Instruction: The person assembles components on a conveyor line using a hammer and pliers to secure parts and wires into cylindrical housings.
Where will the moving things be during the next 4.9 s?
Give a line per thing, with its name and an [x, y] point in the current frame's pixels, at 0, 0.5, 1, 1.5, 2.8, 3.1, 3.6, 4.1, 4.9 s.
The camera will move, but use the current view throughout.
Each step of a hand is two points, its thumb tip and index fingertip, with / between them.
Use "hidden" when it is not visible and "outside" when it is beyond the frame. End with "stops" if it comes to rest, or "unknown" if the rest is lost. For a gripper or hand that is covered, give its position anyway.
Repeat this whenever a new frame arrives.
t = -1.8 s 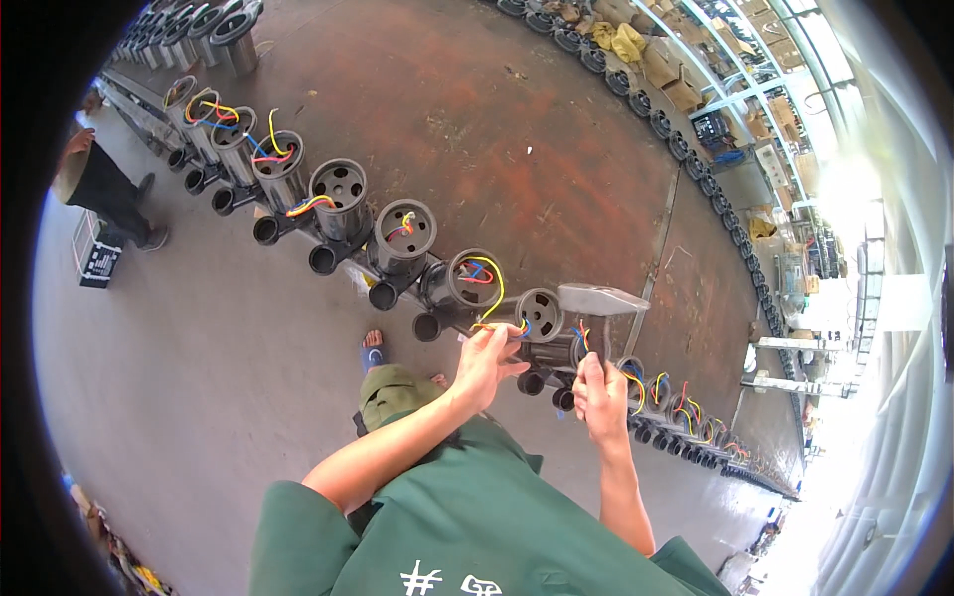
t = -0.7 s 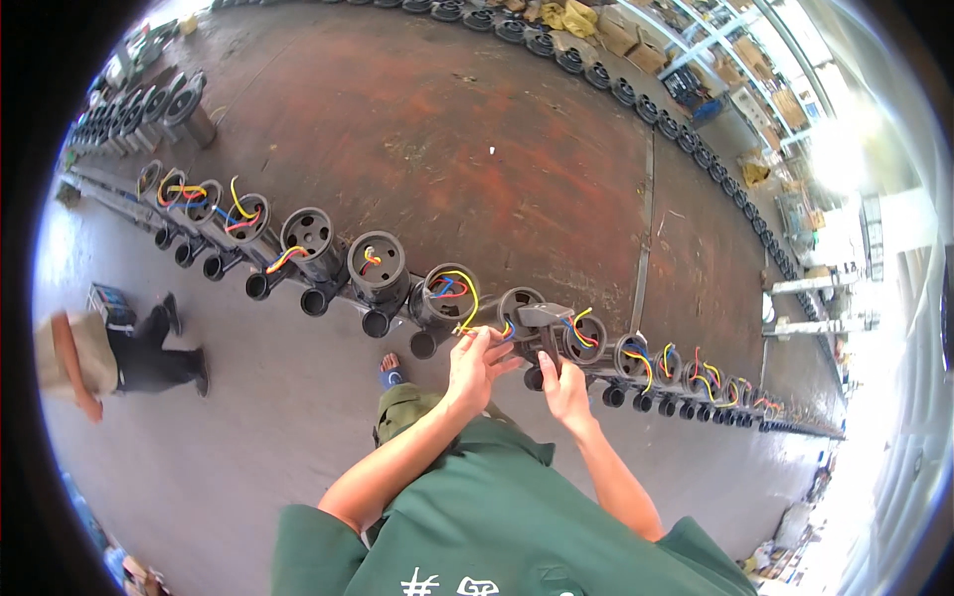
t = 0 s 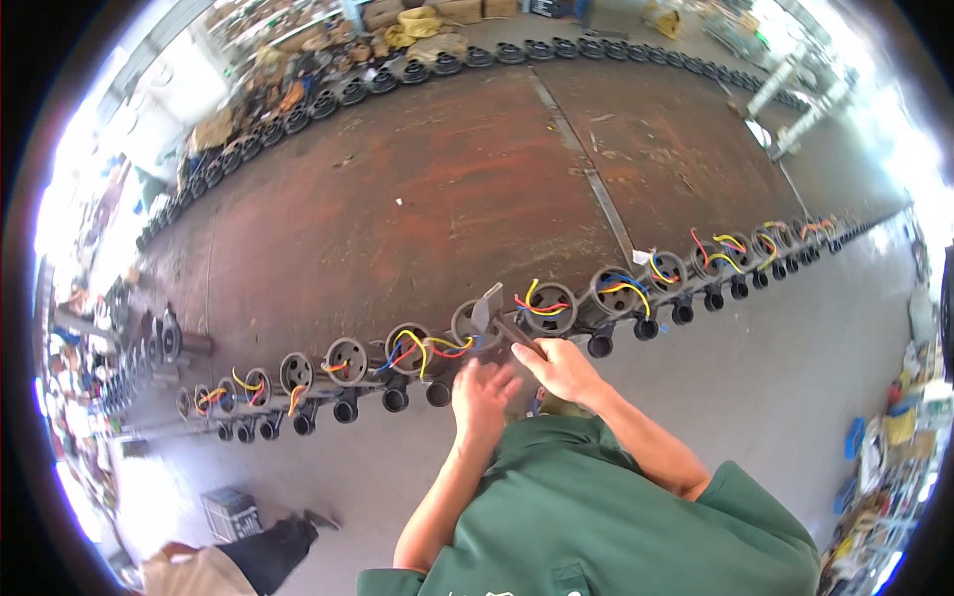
steel hammer with dark handle: [502, 322] [611, 297] [586, 311] [591, 287] [581, 294] [584, 309] [577, 312] stops
red, yellow and blue wire bundle: [537, 302] [556, 307] [580, 281] [569, 291] [576, 271] [581, 277] [578, 276] [575, 277] [535, 293]
left hand: [475, 363]/[484, 360] [549, 315]/[541, 300] [597, 281]/[570, 271] [589, 272]/[571, 267] [597, 269]/[580, 260] [597, 265]/[580, 257] [596, 260]/[577, 252] [596, 260]/[573, 257] [548, 266]/[529, 270]
right hand: [519, 349]/[532, 366] [615, 333]/[617, 356] [593, 349]/[599, 366] [602, 331]/[605, 354] [603, 317]/[607, 349] [596, 334]/[604, 361] [592, 334]/[601, 358] [598, 325]/[600, 357] [602, 335]/[599, 357]

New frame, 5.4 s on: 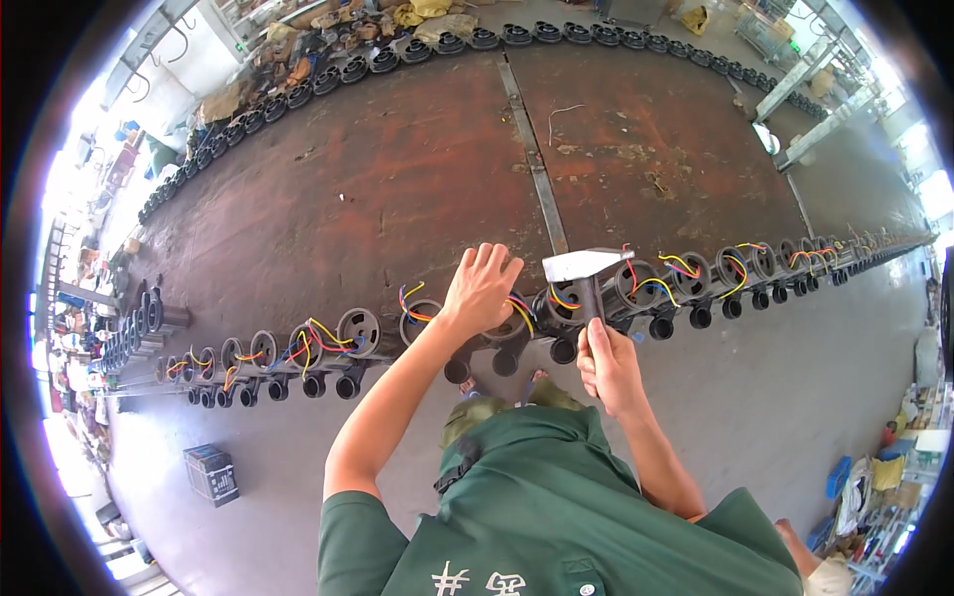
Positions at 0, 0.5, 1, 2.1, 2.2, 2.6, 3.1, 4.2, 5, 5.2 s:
steel hammer with dark handle: [587, 282] [561, 307] [573, 305] [530, 295] [544, 289] [539, 289] [550, 291] [526, 316] [599, 267] [633, 259]
red, yellow and blue wire bundle: [520, 310] [480, 302] [510, 300] [471, 304] [472, 304] [477, 300] [479, 298] [480, 297] [500, 303] [497, 311]
left hand: [503, 300]/[514, 264] [491, 286]/[495, 272] [505, 291]/[509, 285] [470, 294]/[469, 289] [473, 292]/[473, 287] [478, 285]/[478, 280] [481, 280]/[483, 276] [480, 280]/[479, 276] [517, 310]/[516, 287] [549, 313]/[553, 295]
right hand: [591, 322]/[581, 351] [563, 347]/[562, 370] [576, 343]/[571, 370] [546, 335]/[554, 360] [550, 336]/[558, 361] [556, 327]/[561, 354] [558, 334]/[568, 361] [534, 345]/[549, 358] [623, 304]/[612, 324] [651, 295]/[645, 321]

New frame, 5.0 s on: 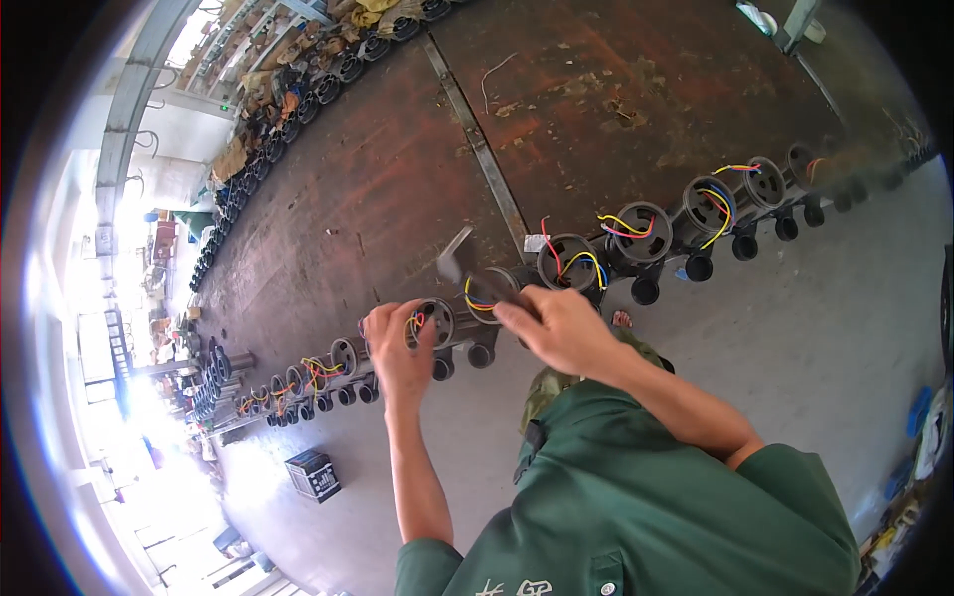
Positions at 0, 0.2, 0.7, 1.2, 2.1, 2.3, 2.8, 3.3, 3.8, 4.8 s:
steel hammer with dark handle: [474, 274] [523, 247] [524, 273] [515, 279] [527, 258] [517, 274] [515, 271] [521, 267] [522, 252] [538, 267]
red, yellow and blue wire bundle: [475, 299] [482, 301] [502, 308] [508, 312] [515, 312] [512, 315] [510, 315] [504, 319] [503, 320] [482, 314]
left hand: [431, 326]/[422, 306] [474, 315]/[473, 297] [500, 308]/[483, 307] [518, 318]/[500, 340] [532, 304]/[536, 331] [529, 305]/[535, 331] [534, 306]/[537, 333] [531, 308]/[536, 338] [533, 307]/[534, 341] [279, 593]/[329, 570]
right hand: [500, 313]/[517, 325] [545, 290]/[565, 311] [545, 310]/[568, 323] [536, 313]/[566, 321] [544, 298]/[568, 309] [542, 296]/[570, 310] [546, 291]/[573, 311] [548, 291]/[578, 312] [548, 290]/[572, 314] [563, 305]/[583, 330]

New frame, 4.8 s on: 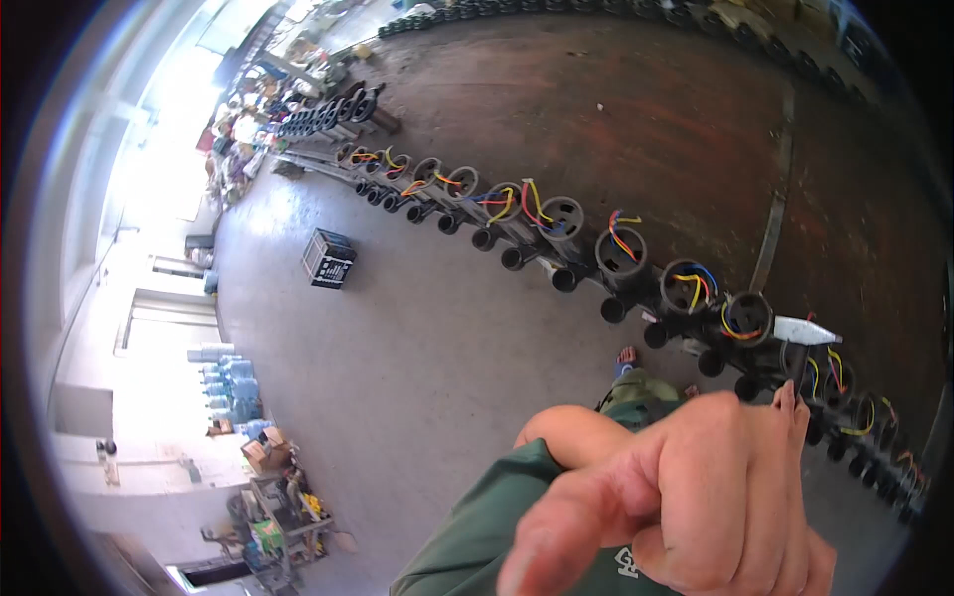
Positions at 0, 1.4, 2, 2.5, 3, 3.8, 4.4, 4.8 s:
steel hammer with dark handle: [799, 343] [860, 399] [853, 391] [815, 367] [823, 369] [830, 365] [811, 388] [795, 365]
red, yellow and blue wire bundle: [812, 372] [812, 369] [791, 344] [785, 356] [779, 352] [783, 351] [783, 356] [771, 351]
left hand: [502, 561]/[648, 535] [794, 367]/[813, 360] [792, 349]/[798, 343] [770, 374]/[775, 361] [758, 357]/[768, 355] [767, 354]/[777, 357] [765, 359]/[776, 362] [751, 355]/[762, 353]
right hand: [789, 382]/[778, 409] [829, 435]/[816, 450] [824, 430]/[809, 447] [803, 403]/[792, 424] [810, 405]/[798, 429] [819, 397]/[803, 424] [803, 412]/[787, 436] [792, 396]/[787, 404]

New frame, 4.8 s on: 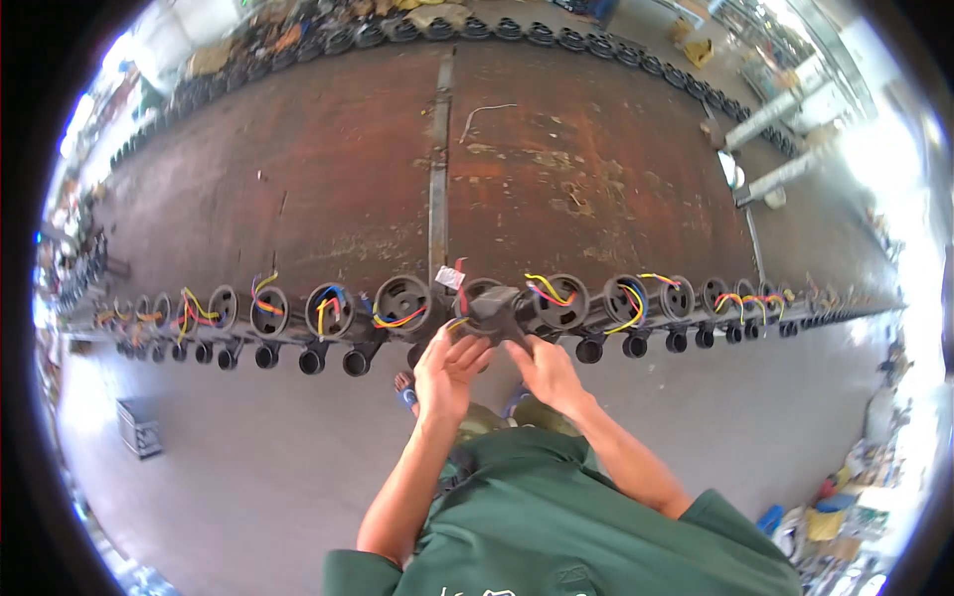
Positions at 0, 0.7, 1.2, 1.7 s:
steel hammer with dark handle: [501, 313] [634, 310] [630, 292] [587, 310]
red, yellow and blue wire bundle: [458, 317] [507, 323] stops
red, yellow and blue wire bundle: [549, 289] [549, 289] [553, 289] [574, 272]
left hand: [439, 333]/[458, 323] [484, 325]/[468, 307] [546, 297]/[544, 283] [563, 268]/[555, 266]
right hand: [512, 344]/[522, 351] [630, 353]/[633, 375] [629, 346]/[631, 365] [597, 344]/[604, 360]

